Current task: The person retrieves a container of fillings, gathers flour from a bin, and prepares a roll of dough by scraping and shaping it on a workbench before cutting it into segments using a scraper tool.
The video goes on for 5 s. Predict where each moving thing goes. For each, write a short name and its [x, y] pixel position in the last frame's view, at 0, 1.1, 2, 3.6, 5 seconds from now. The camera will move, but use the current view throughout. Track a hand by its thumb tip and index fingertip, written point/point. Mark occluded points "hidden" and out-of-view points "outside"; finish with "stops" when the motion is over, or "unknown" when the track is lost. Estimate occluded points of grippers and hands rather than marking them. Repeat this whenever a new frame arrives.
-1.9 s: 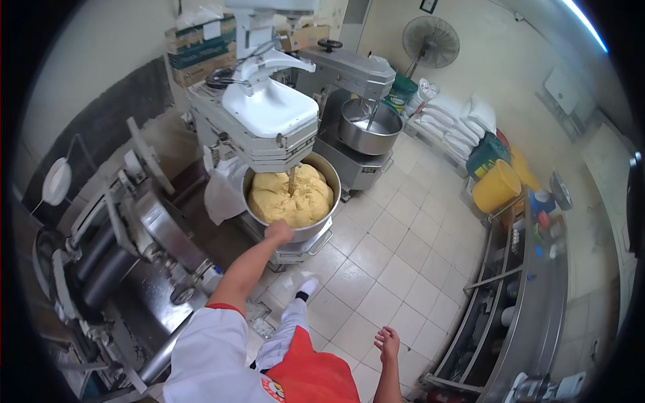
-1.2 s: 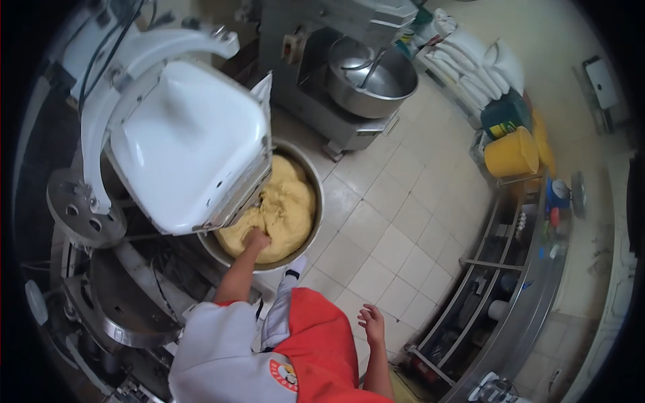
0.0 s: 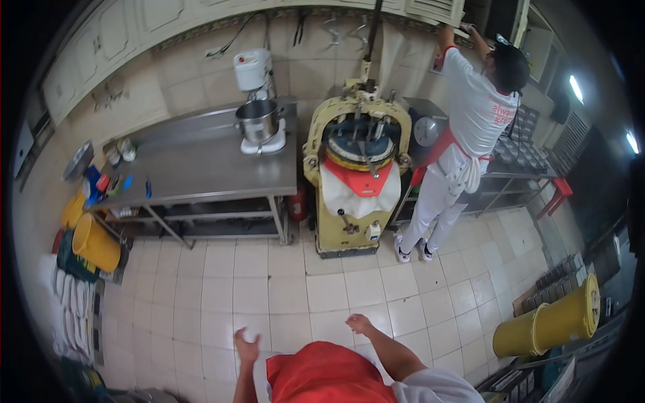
left hand: [259, 336]/[244, 329] [308, 267]/[301, 260] [173, 265]/[170, 268] [103, 199]/[104, 200] [110, 209]/[114, 211]
right hand: [345, 322]/[347, 323] [364, 259]/[365, 253] [169, 225]/[169, 220] [131, 184]/[133, 181] [120, 194]/[124, 188]

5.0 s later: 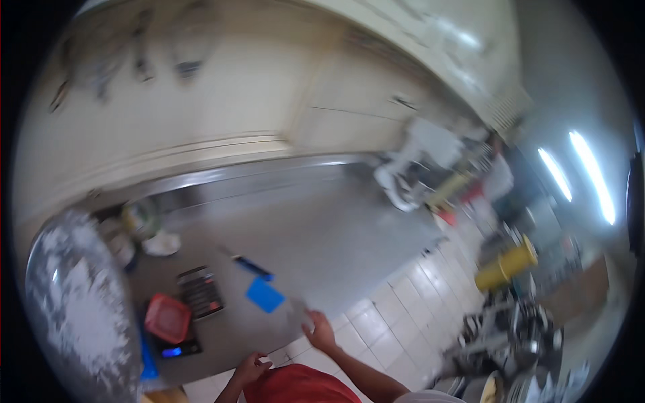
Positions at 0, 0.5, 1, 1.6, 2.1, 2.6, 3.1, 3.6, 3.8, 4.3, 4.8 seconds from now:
left hand: [271, 364]/[267, 359] [392, 371]/[390, 361] [442, 340]/[440, 334] [473, 294]/[469, 290] [486, 261]/[482, 259] [491, 242]/[489, 240] [491, 231]/[487, 229] [479, 203]/[475, 201] [483, 177]/[480, 172] [480, 149]/[479, 144] [473, 135]/[472, 128]
right hand: [300, 326]/[304, 311] [394, 379]/[401, 369] [446, 353]/[447, 348] [483, 292]/[483, 289] [483, 277]/[482, 278] [484, 269]/[482, 270] [492, 237]/[490, 237] [483, 229]/[481, 230] [484, 227]/[482, 227] [479, 188]/[477, 187] [478, 188]/[475, 187]

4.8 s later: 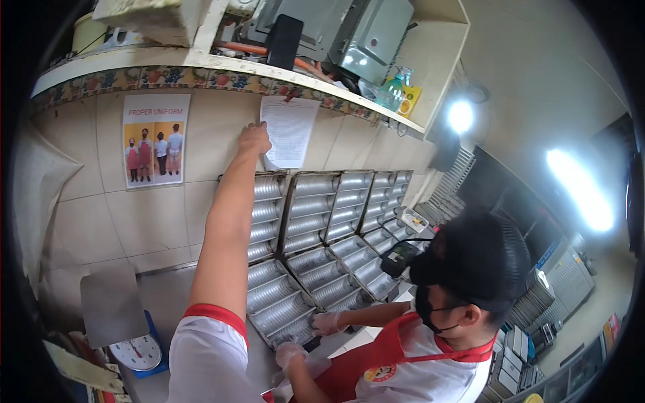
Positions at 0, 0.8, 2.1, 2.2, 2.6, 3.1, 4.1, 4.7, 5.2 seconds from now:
left hand: [266, 145]/[261, 122] [258, 140]/[246, 135] [254, 151]/[245, 138] [253, 152]/[245, 140] [252, 152]/[244, 140] [255, 151]/[246, 140] [275, 204]/[266, 197] outside outside
right hand: [282, 368]/[275, 361] [277, 367]/[274, 358] [285, 360]/[288, 348] [284, 355]/[287, 344] [249, 322]/[240, 320] [287, 307]/[286, 299] outside outside outside

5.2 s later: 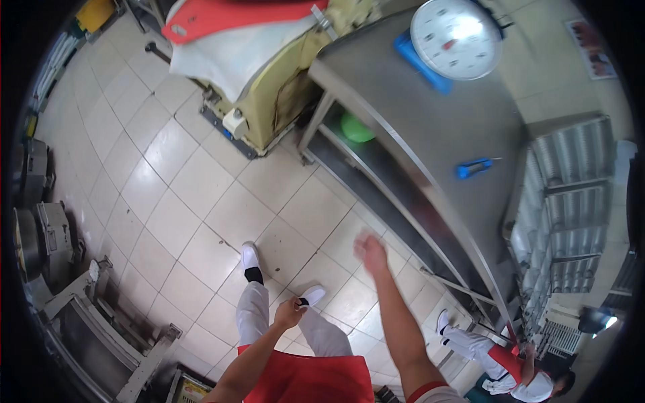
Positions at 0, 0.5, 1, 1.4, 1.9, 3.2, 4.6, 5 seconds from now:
green plastic pitcher: [357, 127] [353, 120] [405, 191] [434, 214] [386, 208] stops
translucent lidded plastic container: hidden hidden [376, 113] [376, 113] [376, 113] [376, 113] [376, 113] [399, 100]
grey plastic tub: hidden hidden hidden [400, 100] [400, 100] [424, 139] [448, 151] hidden
left hand: [306, 311]/[299, 306] [281, 309]/[276, 306] [286, 304]/[281, 301] [294, 302]/[288, 300] [295, 297]/[290, 294] [300, 294]/[294, 291] [293, 284]/[288, 282] [294, 271]/[290, 269]
right hand: [372, 234]/[364, 232] [376, 131]/[373, 132] [429, 209]/[423, 209] [462, 228]/[455, 225] [429, 167]/[413, 166] [470, 168]/[465, 159] [414, 113]/[401, 113] [433, 97]/[427, 94]

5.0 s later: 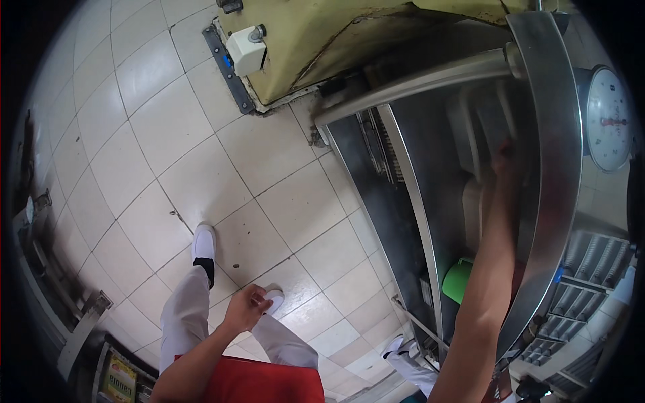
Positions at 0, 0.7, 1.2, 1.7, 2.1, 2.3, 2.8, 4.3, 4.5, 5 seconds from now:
translucent lidded plastic container: [486, 126] [455, 224] outside hidden hidden hidden hidden hidden hidden hidden
left hand: [270, 303]/[263, 296] [233, 329]/[231, 326] [177, 381]/[197, 373] unknown
right hand: [512, 140]/[507, 133] [432, 282]/[430, 267] outside unknown

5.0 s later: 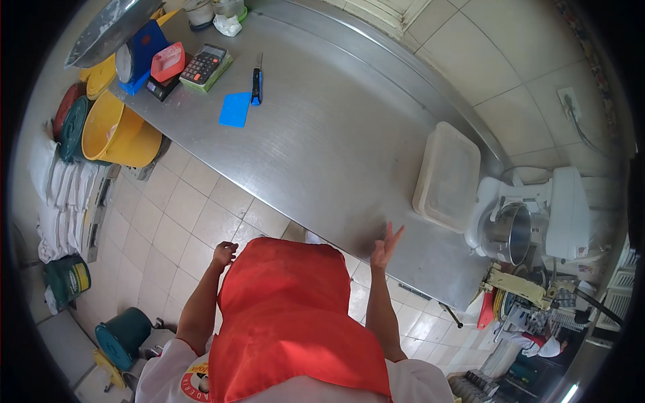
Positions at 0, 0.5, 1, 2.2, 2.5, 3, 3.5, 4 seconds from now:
left hand: [237, 245]/[234, 246] [241, 255]/[239, 255] [245, 243]/[240, 241] [137, 322]/[142, 324] [114, 325]/[118, 325] [84, 326]/[85, 326] [85, 322]/[85, 324] [79, 303]/[81, 304]
right hand: [377, 242]/[400, 226] [386, 238]/[395, 227] [389, 223]/[381, 204] [50, 217]/[50, 214] [35, 260]/[36, 261] unknown

